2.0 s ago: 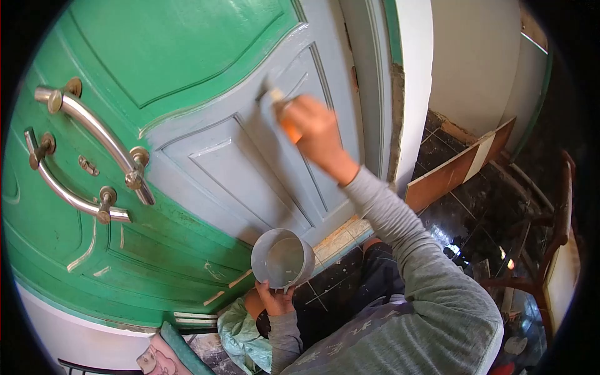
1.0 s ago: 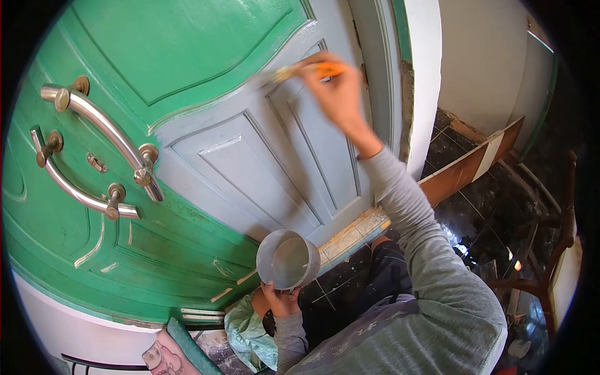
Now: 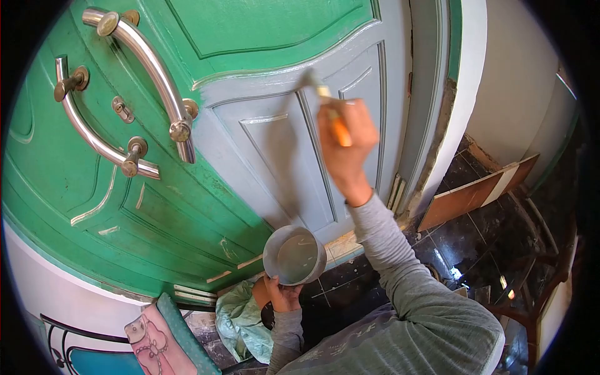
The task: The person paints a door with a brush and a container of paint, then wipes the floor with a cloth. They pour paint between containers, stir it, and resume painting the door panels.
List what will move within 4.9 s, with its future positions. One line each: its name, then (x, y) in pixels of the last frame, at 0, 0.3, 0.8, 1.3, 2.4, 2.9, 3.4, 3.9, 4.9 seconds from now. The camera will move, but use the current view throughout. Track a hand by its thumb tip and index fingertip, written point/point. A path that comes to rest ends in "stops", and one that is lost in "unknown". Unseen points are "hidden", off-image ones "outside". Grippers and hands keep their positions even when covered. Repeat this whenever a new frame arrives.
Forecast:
paintbrush with orange handle: (329, 106) (247, 98) (285, 89) (303, 87) (300, 117) (352, 118) (336, 107) (279, 136) (336, 96)
left hand: (274, 277)/(270, 265) (270, 280)/(269, 268) (270, 278)/(267, 266) (274, 277)/(271, 265) (273, 283)/(271, 271) (277, 279)/(276, 268) (278, 278)/(279, 265) stops
right hand: (322, 109)/(328, 108) (245, 97)/(253, 100) (281, 85)/(290, 90) (298, 83)/(309, 88) (296, 118)/(303, 119) (348, 119)/(354, 122) (334, 108)/(341, 106) (284, 140)/(290, 137) (335, 105)/(339, 103)

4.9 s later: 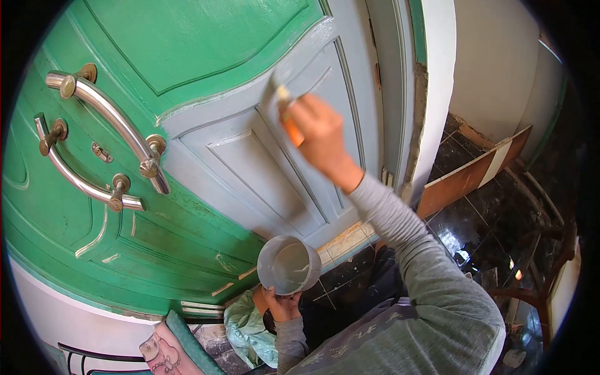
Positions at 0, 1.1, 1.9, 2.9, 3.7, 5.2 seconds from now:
paintbrush with orange handle: (286, 108) (307, 263) (338, 216) (340, 209) stops
round grey plastic paint container: (289, 265) (310, 261) (308, 250) (302, 243) (299, 242) (291, 241)
left hand: (269, 287)/(273, 275) (291, 281)/(286, 269) (288, 273)/(282, 262) (282, 266)/(277, 256) (280, 265)/(274, 255) (270, 264)/(266, 253)
right hand: (288, 117)/(289, 115) (311, 264)/(309, 259) (336, 211)/(342, 208) (339, 204)/(346, 202) (340, 201)/(347, 201) (346, 206)/(352, 205)

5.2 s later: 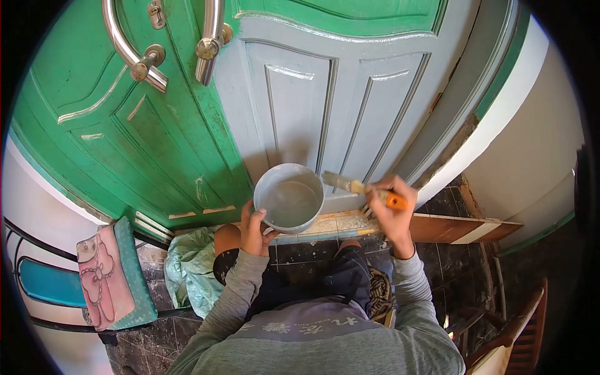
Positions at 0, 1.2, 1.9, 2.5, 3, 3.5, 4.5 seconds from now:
paintbrush with orange handle: (364, 190) (351, 34) (313, 0) outside outside (355, 8) (400, 5)
round grey plastic paint container: (289, 198) (272, 200) (273, 200) stops
left hand: (261, 210)/(256, 198) (245, 215)/(243, 204) (247, 214)/(243, 201) (245, 217)/(243, 204) (247, 213)/(249, 201) stops
right hand: (370, 189)/(375, 191) (357, 27)/(362, 36) outside/(333, 2) outside (308, 1)/(319, 5) (360, 4)/(365, 4) (406, 12)/(418, 13)

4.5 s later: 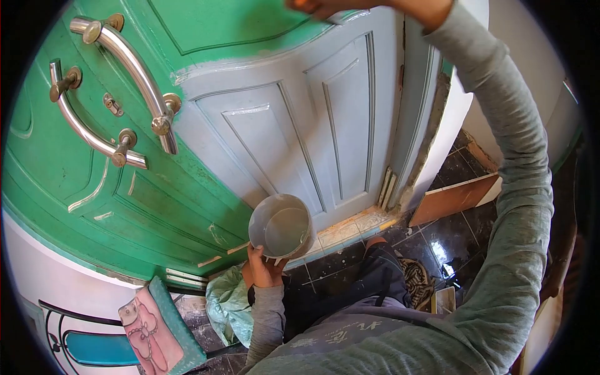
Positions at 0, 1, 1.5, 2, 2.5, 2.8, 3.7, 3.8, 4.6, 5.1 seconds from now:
paintbrush with orange handle: (300, 5) (311, 18) (357, 8) (392, 4) (382, 6) (357, 9) (171, 51) (193, 45) (184, 57) (161, 51)
round grey plastic paint container: (281, 227) (291, 221) (288, 222) (285, 223) (282, 225) (281, 225) (269, 231) stops
left hand: (259, 248)/(256, 236) (265, 239)/(266, 229) unknown
right hand: (309, 9)/(321, 3) (318, 30)/(314, 23) unknown

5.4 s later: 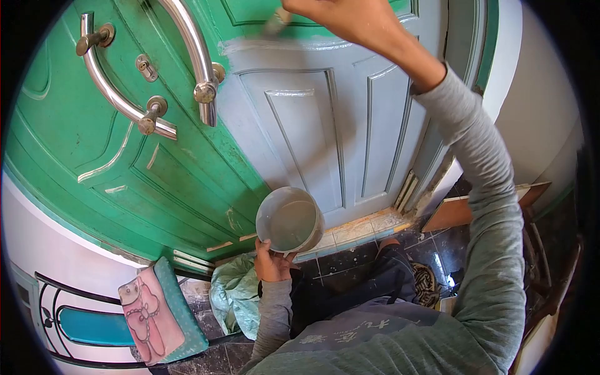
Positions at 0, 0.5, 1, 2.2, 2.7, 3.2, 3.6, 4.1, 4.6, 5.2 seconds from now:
paintbrush with orange handle: (283, 15) (373, 27) (399, 26) (355, 28) (362, 49) (374, 60) (374, 103) (351, 151) (372, 156) (357, 226)
round grey plastic paint container: (290, 220) (298, 219) (296, 219) (308, 216) (310, 219) (298, 226) (291, 231) (291, 231) (302, 228) (339, 230)
left hand: (265, 242)/(266, 228) (270, 238)/(277, 227) (270, 239)/(271, 226) (281, 234)/(285, 222) (282, 239)/(286, 226) (272, 245)/(275, 233) (265, 252)/(271, 240) (266, 249)/(275, 237) (278, 247)/(275, 231) (316, 244)/(310, 231)
right hand: outside/(306, 0) (378, 11)/(393, 19) (402, 2)/(414, 12) (348, 30)/(355, 31) (358, 49)/(369, 42) (377, 51)/(378, 52) (381, 99)/(382, 102) (350, 148)/(356, 149) (375, 152)/(379, 153) (359, 230)/(357, 223)

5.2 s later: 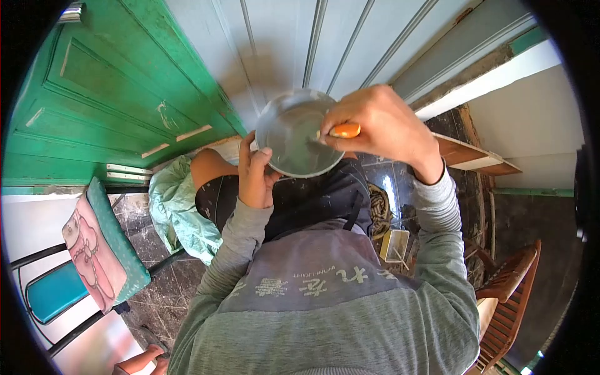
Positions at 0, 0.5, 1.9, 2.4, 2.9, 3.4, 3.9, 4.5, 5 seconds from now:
paintbrush with orange handle: (333, 134) (360, 120) (383, 100) (345, 124) (387, 86) (381, 80) (385, 71) (385, 81) (379, 96)
round grey plastic paint container: (300, 134) (302, 133) (297, 118) (318, 131) (311, 115) (309, 105) stops
left hand: (267, 150)/(259, 131) (268, 148)/(261, 131) (265, 127)/(258, 115) (290, 134)/(281, 124) (282, 117)/(277, 113) (280, 106)/(277, 106) (286, 99)/(267, 99) (282, 99)/(265, 101) (274, 106)/(267, 105)
right hand: (334, 140)/(333, 131) (358, 120)/(360, 113) (389, 94)/(387, 90) (345, 123)/(348, 113) (403, 75)/(401, 77) (396, 69)/(394, 70) (398, 61)/(397, 60) (401, 74)/(401, 76) (395, 89)/(392, 90)

